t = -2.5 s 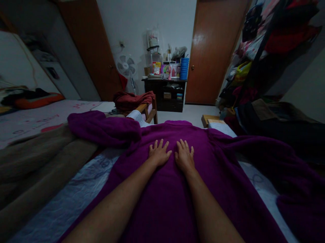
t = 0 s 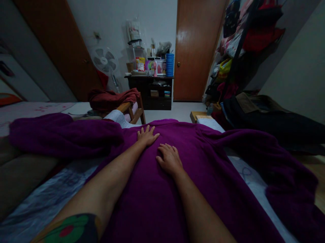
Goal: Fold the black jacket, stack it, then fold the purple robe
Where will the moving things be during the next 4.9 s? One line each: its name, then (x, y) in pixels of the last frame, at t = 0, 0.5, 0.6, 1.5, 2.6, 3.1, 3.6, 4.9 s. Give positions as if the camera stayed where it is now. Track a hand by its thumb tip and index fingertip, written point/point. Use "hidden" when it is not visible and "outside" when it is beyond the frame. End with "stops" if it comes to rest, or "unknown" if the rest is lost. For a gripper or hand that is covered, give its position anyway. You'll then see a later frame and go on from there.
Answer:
purple fleece robe: (159, 167) (158, 167) (159, 167) (161, 164) (163, 159) (166, 159) (164, 158) (163, 163)
left hand: (159, 134)/(154, 127) (152, 122)/(149, 124) (153, 123)/(148, 125) (162, 134)/(159, 130) (167, 140)/(160, 132) unknown
right hand: (157, 157)/(156, 149) (157, 156)/(157, 149) (159, 154)/(158, 148) (167, 151)/(165, 147) (176, 122)/(180, 122) (178, 124)/(182, 125) (178, 124)/(182, 120) (167, 157)/(171, 146)

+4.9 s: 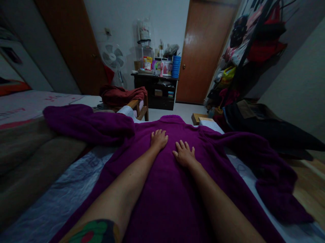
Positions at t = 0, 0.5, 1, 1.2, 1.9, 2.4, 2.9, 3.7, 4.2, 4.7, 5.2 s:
purple fleece robe: (168, 157) (165, 161) (168, 167) (168, 169) (169, 170) (171, 172) (170, 172) (168, 167) (171, 170) (171, 168) (171, 168)
left hand: (167, 135)/(166, 132) (148, 156)/(144, 147) (125, 171)/(126, 159) (115, 192)/(112, 172) (93, 190)/(95, 186) (101, 201)/(104, 186) (93, 191)/(96, 185) (104, 169)/(107, 166) (134, 177)/(128, 165) (137, 180)/(129, 165) (138, 178)/(130, 165)
right hand: (173, 151)/(176, 142) (177, 161)/(178, 152) (182, 198)/(182, 178) (175, 216)/(175, 193) (176, 216)/(176, 194) (176, 217)/(177, 195) (176, 216)/(177, 194) (176, 217)/(177, 195) (232, 165)/(229, 161) (224, 166)/(226, 165) (229, 162)/(232, 163)

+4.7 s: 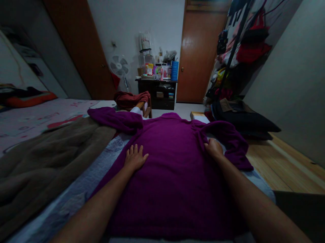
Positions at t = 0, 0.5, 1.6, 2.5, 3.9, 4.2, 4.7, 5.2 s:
left hand: (147, 154)/(141, 146) (148, 153)/(142, 146) (178, 168)/(177, 155) (175, 166)/(174, 162) (167, 188)/(167, 172) (165, 189)/(164, 173) stops
right hand: (205, 143)/(207, 144) (208, 141)/(212, 142) (206, 145)/(211, 141) (193, 147)/(195, 140) (180, 172)/(181, 162) (172, 191)/(172, 175) (221, 176)/(217, 169) (223, 186)/(219, 178)

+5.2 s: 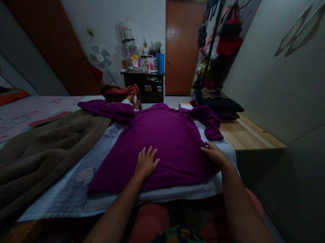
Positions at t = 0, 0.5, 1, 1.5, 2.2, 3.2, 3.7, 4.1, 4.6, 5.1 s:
left hand: (158, 159)/(156, 149) (158, 159)/(156, 149) (158, 159)/(156, 149) (158, 159)/(156, 150) (189, 163)/(188, 152) (116, 159)/(110, 157) (127, 160)/(128, 159) (106, 162)/(104, 160) (106, 161)/(102, 154) (133, 156)/(136, 147)
right hand: (200, 148)/(198, 145) (206, 149)/(206, 153) (209, 153)/(206, 152) (209, 150)/(205, 155) (201, 155)/(201, 151) (170, 162)/(170, 155) (171, 163)/(170, 157) (172, 163)/(170, 157) (171, 158)/(170, 155) (166, 160)/(168, 152)

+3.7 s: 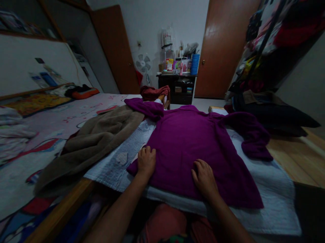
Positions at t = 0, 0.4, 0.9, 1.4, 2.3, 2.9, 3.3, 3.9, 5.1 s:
purple fleece robe: (188, 136) (187, 137) (186, 136) (182, 134) (181, 135) (181, 135) (181, 133) (184, 133) (185, 135)
left hand: (153, 154)/(154, 154) (137, 151)/(136, 149) (137, 150)/(135, 143) (158, 152)/(161, 144) (161, 147)/(158, 138) (165, 133)/(162, 126) (165, 133)/(162, 126) (185, 147)/(183, 140) (178, 163)/(178, 155)
right hand: (194, 170)/(193, 163) (195, 170)/(194, 163) (195, 165)/(194, 161) (189, 165)/(191, 157) (189, 164)/(191, 156) (189, 165)/(192, 156) (189, 165)/(191, 156) (190, 164)/(191, 156) (191, 165)/(194, 156)

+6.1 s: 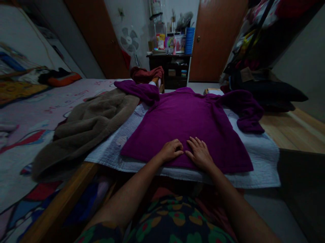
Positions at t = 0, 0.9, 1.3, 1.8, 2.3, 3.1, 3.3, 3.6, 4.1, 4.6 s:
left hand: (183, 153)/(183, 151) (165, 157)/(171, 157) (167, 153)/(169, 153) (168, 154)/(169, 154) (168, 154)/(170, 154) (165, 156)/(167, 154) (171, 146)/(172, 142) (176, 154)/(174, 139) (186, 147)/(187, 138) (200, 145)/(203, 138)
right hand: (186, 151)/(187, 141) (188, 150)/(187, 141) (173, 149)/(169, 141) (169, 144)/(163, 137) (165, 143)/(160, 137) (182, 143)/(181, 135) (181, 144)/(180, 136) (190, 144)/(192, 135) (199, 143)/(196, 138) (227, 136)/(228, 128)

